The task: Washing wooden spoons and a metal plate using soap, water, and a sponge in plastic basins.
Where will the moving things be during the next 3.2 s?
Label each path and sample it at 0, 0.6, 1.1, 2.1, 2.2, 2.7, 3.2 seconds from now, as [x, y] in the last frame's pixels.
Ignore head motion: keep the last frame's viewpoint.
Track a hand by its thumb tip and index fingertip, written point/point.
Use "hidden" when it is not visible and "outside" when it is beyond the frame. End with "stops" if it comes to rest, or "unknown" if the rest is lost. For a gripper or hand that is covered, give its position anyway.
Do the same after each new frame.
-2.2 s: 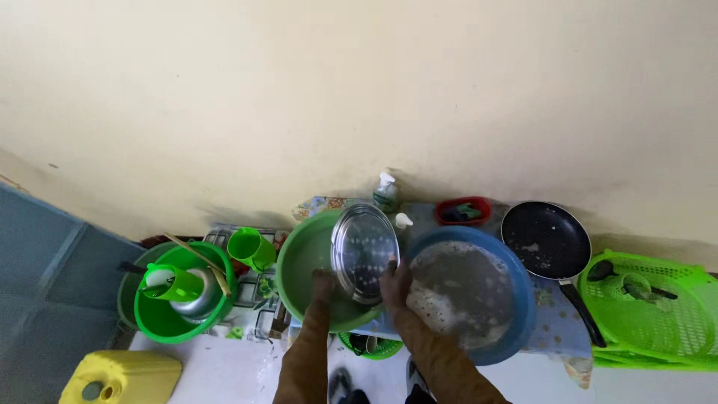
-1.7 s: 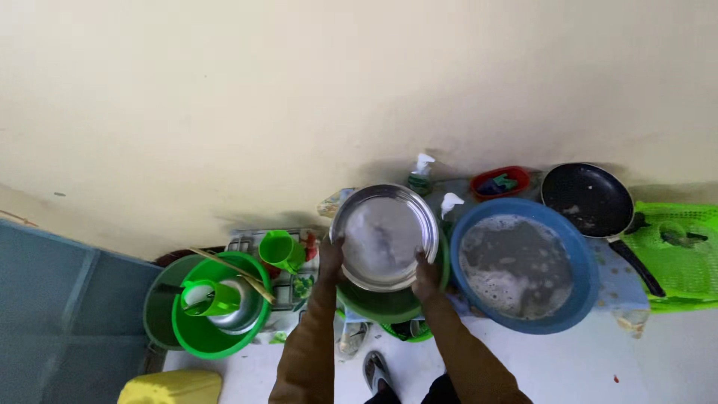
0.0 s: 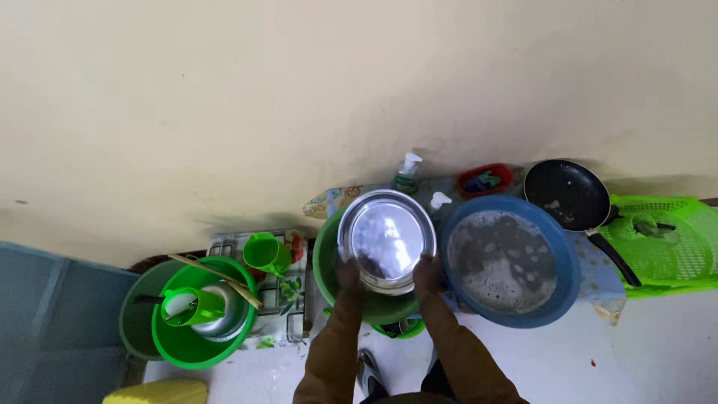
round metal plate: [386, 241] [382, 258] [379, 242] [366, 258] [367, 257] [369, 223] [387, 244]
left hand: [357, 253]/[353, 259] [340, 256]/[334, 252] [338, 244]/[327, 241] [330, 258]/[314, 246] [332, 260]/[317, 252] [369, 257]/[370, 253] [358, 268]/[356, 271]
right hand: [428, 249]/[435, 245] [407, 275]/[417, 270] [406, 263]/[416, 266] [404, 248]/[407, 248] [409, 244]/[411, 240] [410, 217]/[411, 226] [418, 222]/[423, 206]

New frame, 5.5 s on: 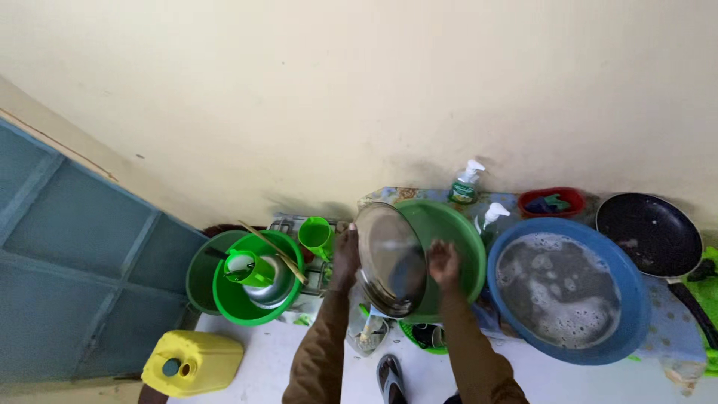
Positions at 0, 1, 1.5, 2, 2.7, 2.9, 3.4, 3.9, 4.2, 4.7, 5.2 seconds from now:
round metal plate: [390, 259] [399, 263] [396, 239] [391, 255] [388, 245] [393, 240] [436, 257] [413, 244] [394, 262] [448, 236] [433, 202]
left hand: [357, 222]/[364, 242] [370, 226]/[374, 243] [359, 216]/[370, 219] [359, 218]/[372, 227] [362, 218]/[364, 223] [363, 220]/[370, 234] [392, 257]/[390, 256] [370, 245]/[366, 238] [363, 251]/[352, 232] [388, 261]/[388, 259] [380, 253]/[380, 252]
right hand: [449, 240]/[441, 247] [444, 224]/[429, 227] [426, 285]/[432, 261] [449, 243]/[436, 244] [414, 270]/[419, 256] [409, 295]/[423, 264] [471, 261]/[470, 273] [441, 247]/[449, 264] [432, 265]/[433, 274] [480, 218]/[489, 196] [479, 211]/[482, 200]

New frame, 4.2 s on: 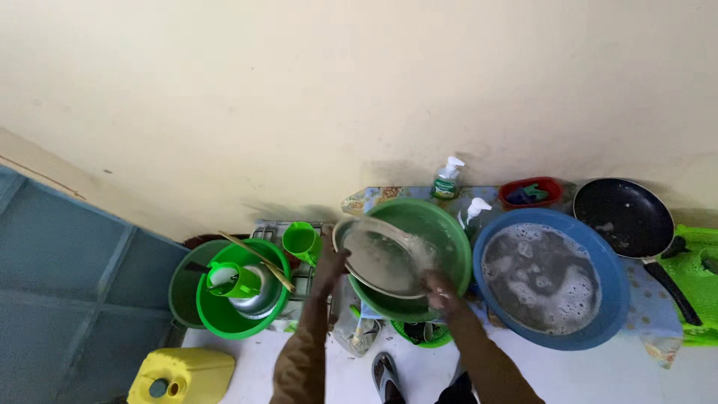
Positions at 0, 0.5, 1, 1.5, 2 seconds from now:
round metal plate: [384, 257] [435, 227] [419, 193] [432, 193] [424, 200]
left hand: [353, 248]/[340, 230] [378, 256]/[378, 254] [369, 249]/[369, 248] [367, 245]/[368, 243] [367, 228]/[357, 221]
right hand: [421, 257]/[423, 265] [466, 207]/[473, 184] [465, 200]/[467, 188] [476, 208]/[478, 198] [474, 199]/[487, 179]

